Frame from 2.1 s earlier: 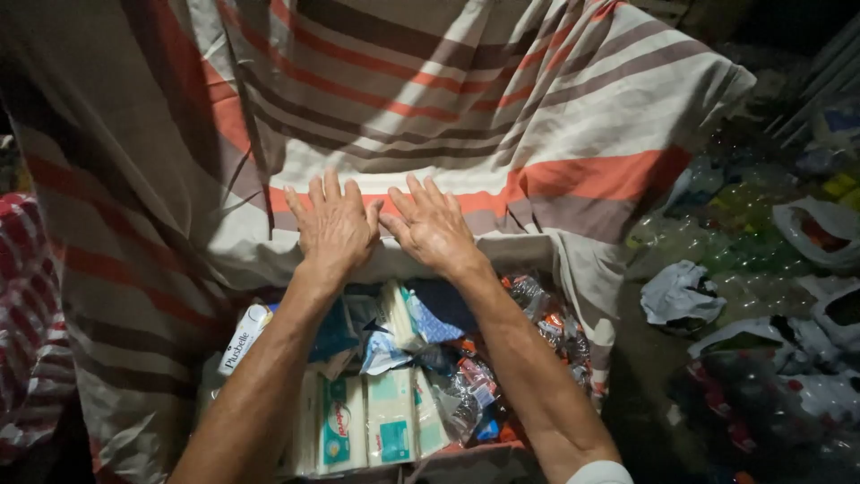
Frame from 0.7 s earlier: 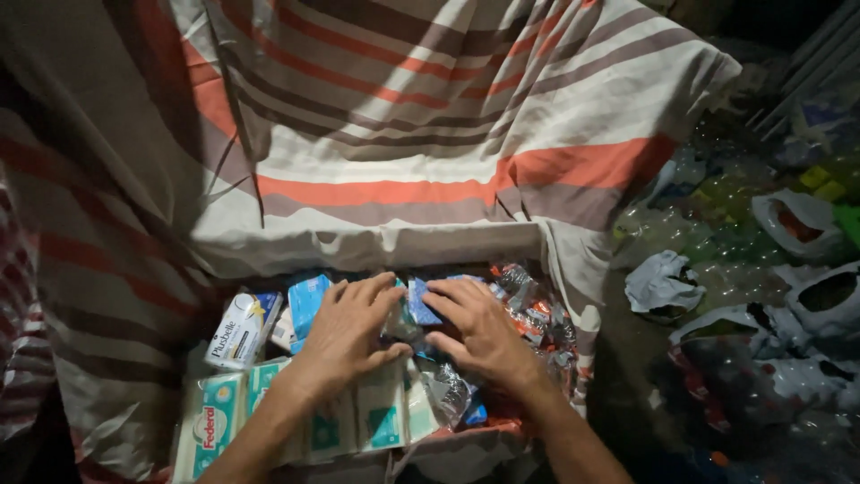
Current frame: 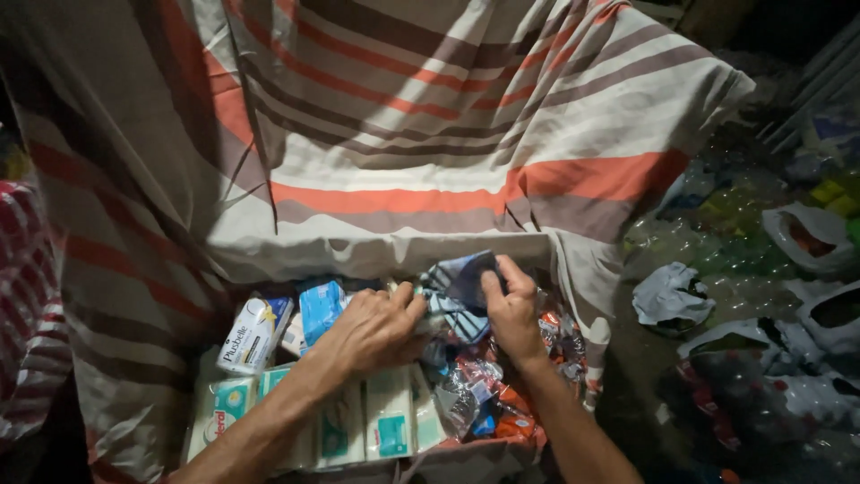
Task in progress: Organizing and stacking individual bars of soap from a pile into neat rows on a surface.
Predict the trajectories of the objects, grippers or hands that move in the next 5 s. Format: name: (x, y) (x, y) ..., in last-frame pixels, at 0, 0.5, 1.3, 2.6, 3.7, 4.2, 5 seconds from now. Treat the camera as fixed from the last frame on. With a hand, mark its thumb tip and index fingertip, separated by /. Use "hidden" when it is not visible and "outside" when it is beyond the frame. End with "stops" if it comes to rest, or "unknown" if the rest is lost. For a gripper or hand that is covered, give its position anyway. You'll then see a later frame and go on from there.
blue patterned cloth: (460, 293) (401, 243) (414, 216) (400, 227) (387, 245) (407, 183) (394, 250)
cream soap bar with teal label: (423, 317) (408, 284) (380, 222) (391, 211) (382, 215) (384, 243) (381, 223)
left hand: (422, 342)/(417, 306) (389, 257)/(388, 244) (376, 187)/(385, 196) (371, 185)/(399, 214) (358, 185)/(397, 178) (377, 191)/(381, 172) (373, 195)/(360, 166)
right hand: (487, 274)/(473, 273) (409, 272)/(406, 233) (416, 232)/(414, 232) (394, 250)/(390, 244) (381, 272)/(368, 264) (408, 213)/(391, 194) (390, 268)/(379, 262)

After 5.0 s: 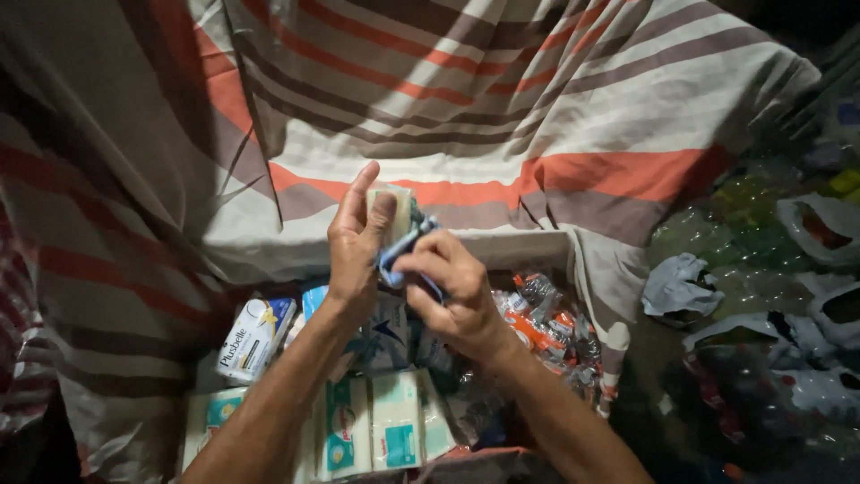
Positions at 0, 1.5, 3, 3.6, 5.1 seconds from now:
blue patterned cloth: (406, 253) (494, 166) (416, 195) (464, 215) (437, 216)
cream soap bar with teal label: (391, 222) (424, 210) (402, 226) (420, 226) (355, 136)
left hand: (384, 195)/(370, 161) (416, 211)/(407, 197) (429, 229)/(405, 199) (416, 209)/(394, 184) (350, 129)/(338, 113)
right hand: (405, 278)/(392, 271) (488, 178)/(492, 182) (426, 208)/(416, 195) (443, 212)/(450, 199) (454, 234)/(441, 229)

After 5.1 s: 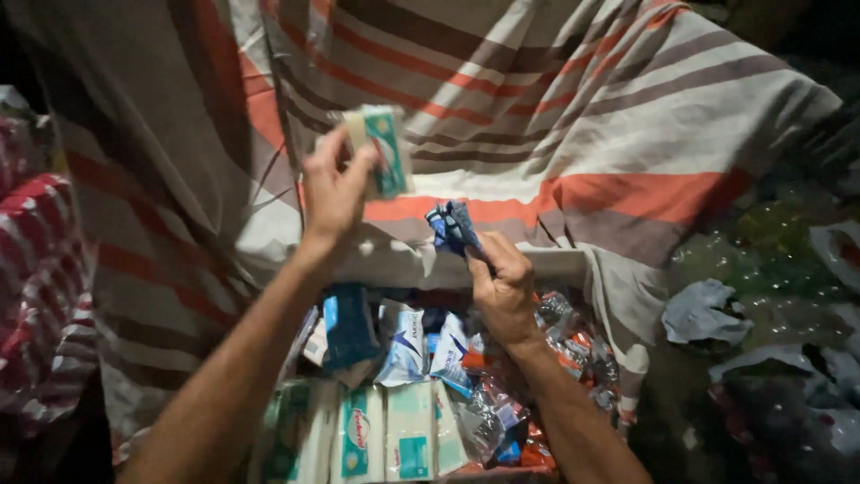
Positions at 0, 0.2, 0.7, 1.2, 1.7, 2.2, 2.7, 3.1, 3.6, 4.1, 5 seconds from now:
blue patterned cloth: (454, 229) (449, 233) (446, 234) (448, 236) (449, 237) (450, 239) (450, 240) (455, 238) (488, 191) (470, 195) (436, 203)
cream soap bar with teal label: (379, 152) (336, 126) (312, 156) (310, 164) (308, 175) stops
cream soap bar with teal label: (290, 430) (290, 430) (290, 430) (290, 430) (290, 430) (290, 430) (305, 444) (362, 267) (461, 194) (447, 227) (415, 196)
left hand: (375, 145)/(365, 130) (331, 123)/(323, 108) (296, 148)/(290, 146) (320, 171)/(297, 160) (369, 282)/(353, 287) (342, 452)/(328, 373) (321, 459)/(331, 384) (328, 282)/(325, 237) (482, 263)/(480, 231) (447, 227)/(435, 217) (386, 168)/(425, 181)
right hand: (470, 247)/(458, 241) (467, 250)/(453, 242) (467, 258)/(450, 242) (469, 254)/(452, 241) (472, 262)/(453, 241) (471, 259)/(460, 230) (475, 259)/(460, 232) (481, 255)/(462, 237) (475, 201)/(473, 190) (470, 215)/(462, 201) (433, 234)/(420, 218)

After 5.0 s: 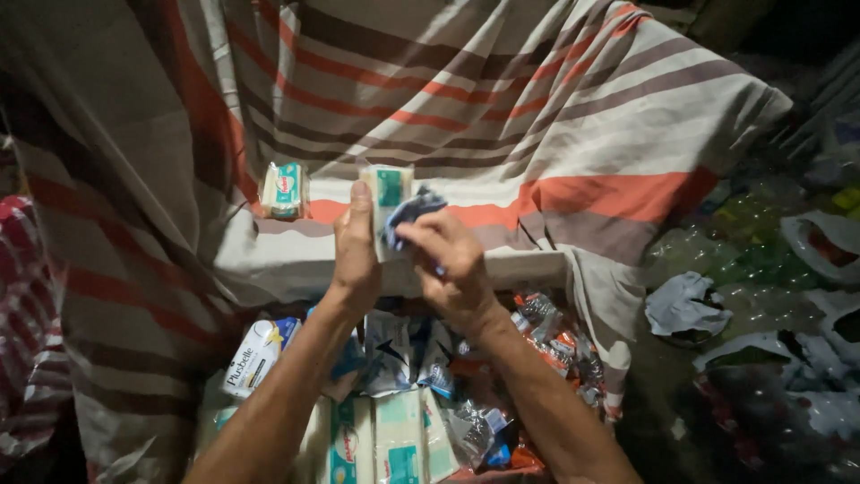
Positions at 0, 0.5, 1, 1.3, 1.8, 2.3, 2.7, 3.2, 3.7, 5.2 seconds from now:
blue patterned cloth: (413, 214) (407, 170) (402, 197) (408, 184) (408, 188) (430, 188) (422, 248) (417, 176) (422, 257) (421, 217)
cream soap bar with teal label: (390, 208) (388, 225) (384, 220) (390, 222) (393, 224) (402, 228) (405, 222) (408, 236) (384, 221) (389, 202)
left hand: (361, 182)/(401, 192) (363, 198)/(401, 218) (357, 189)/(396, 209) (377, 191)/(406, 200) (376, 190)/(399, 176) (396, 193)/(400, 183) (399, 202)/(398, 193) (402, 203)/(402, 189) (369, 198)/(369, 187) (398, 210)/(389, 205)
right hand: (411, 245)/(397, 230) (412, 210)/(392, 184) (405, 222)/(383, 202) (416, 208)/(402, 183) (416, 223)/(400, 197) (438, 205)/(431, 180) (422, 284)/(398, 268) (423, 191)/(406, 173) (403, 275)/(416, 240) (417, 242)/(410, 236)

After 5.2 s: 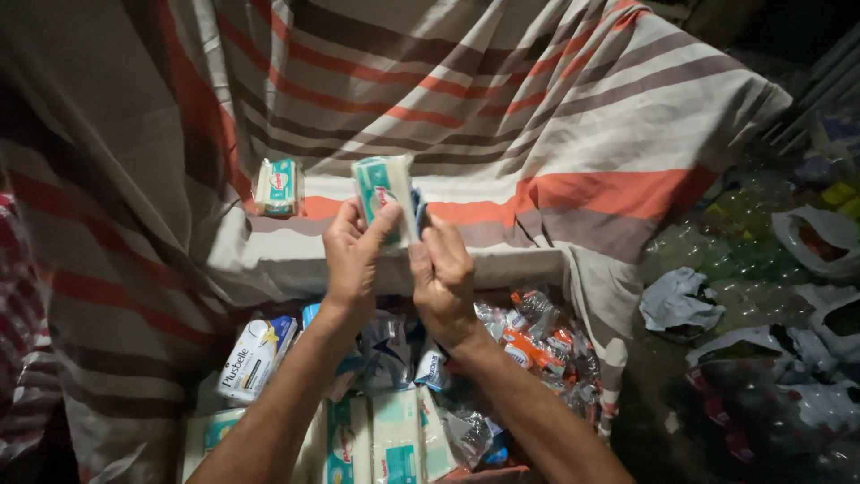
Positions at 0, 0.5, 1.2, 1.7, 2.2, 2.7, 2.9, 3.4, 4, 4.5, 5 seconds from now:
blue patterned cloth: (418, 215) (424, 214) (443, 190) (463, 203) (419, 219) (423, 190) (418, 183) (449, 231) (470, 219) (443, 225) (440, 228)
cream soap bar with teal label: (386, 200) (385, 201) (404, 216) (421, 220) (386, 207) (422, 244) (411, 231) (408, 227) (415, 217) (326, 184) (315, 183)
left hand: (394, 208)/(386, 203) (405, 215)/(386, 200) (398, 220)/(375, 198) (418, 233)/(397, 195) (388, 208)/(381, 193) (423, 232)/(427, 231) (405, 225)/(403, 207) (406, 228)/(339, 162) (416, 251)/(395, 207) (340, 193)/(308, 177) (340, 212)/(307, 197)
right hand: (415, 241)/(407, 235) (416, 238)/(417, 222) (446, 220)/(436, 210) (446, 214)/(447, 226) (429, 243)/(420, 212) (456, 204)/(437, 177) (420, 225)/(413, 210) (418, 250)/(425, 223) (491, 202)/(475, 210) (467, 212)/(456, 212) (460, 217)/(451, 213)

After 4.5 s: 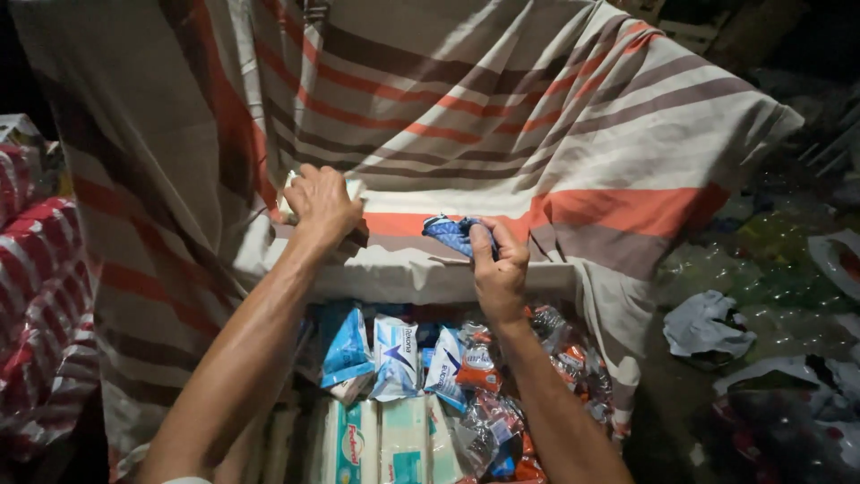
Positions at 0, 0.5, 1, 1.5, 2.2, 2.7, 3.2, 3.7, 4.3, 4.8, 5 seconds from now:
blue patterned cloth: (454, 234) (452, 237) (449, 239) (451, 240) (457, 230) (462, 220) (416, 200) (400, 219) (413, 218) (434, 191) (417, 213)
cream soap bar with teal label: (404, 441) (404, 441) (404, 441) (421, 454) (442, 348) (412, 216) (405, 223) (401, 225) stops
left hand: (359, 202)/(330, 187) (358, 221)/(328, 205) (409, 356)/(406, 340) (407, 451)/(432, 427) (436, 378)/(423, 343) (394, 192)/(425, 203) (392, 206)/(418, 214) (385, 204)/(413, 213) stops
right hand: (478, 222)/(467, 222) (471, 227)/(462, 223) (470, 230)/(462, 226) (470, 233)/(463, 227) (475, 235)/(472, 216) (481, 234)/(476, 210) (424, 251)/(412, 227) (411, 231)/(408, 211) (414, 237)/(404, 221) (444, 191)/(436, 172) (424, 241)/(408, 224)

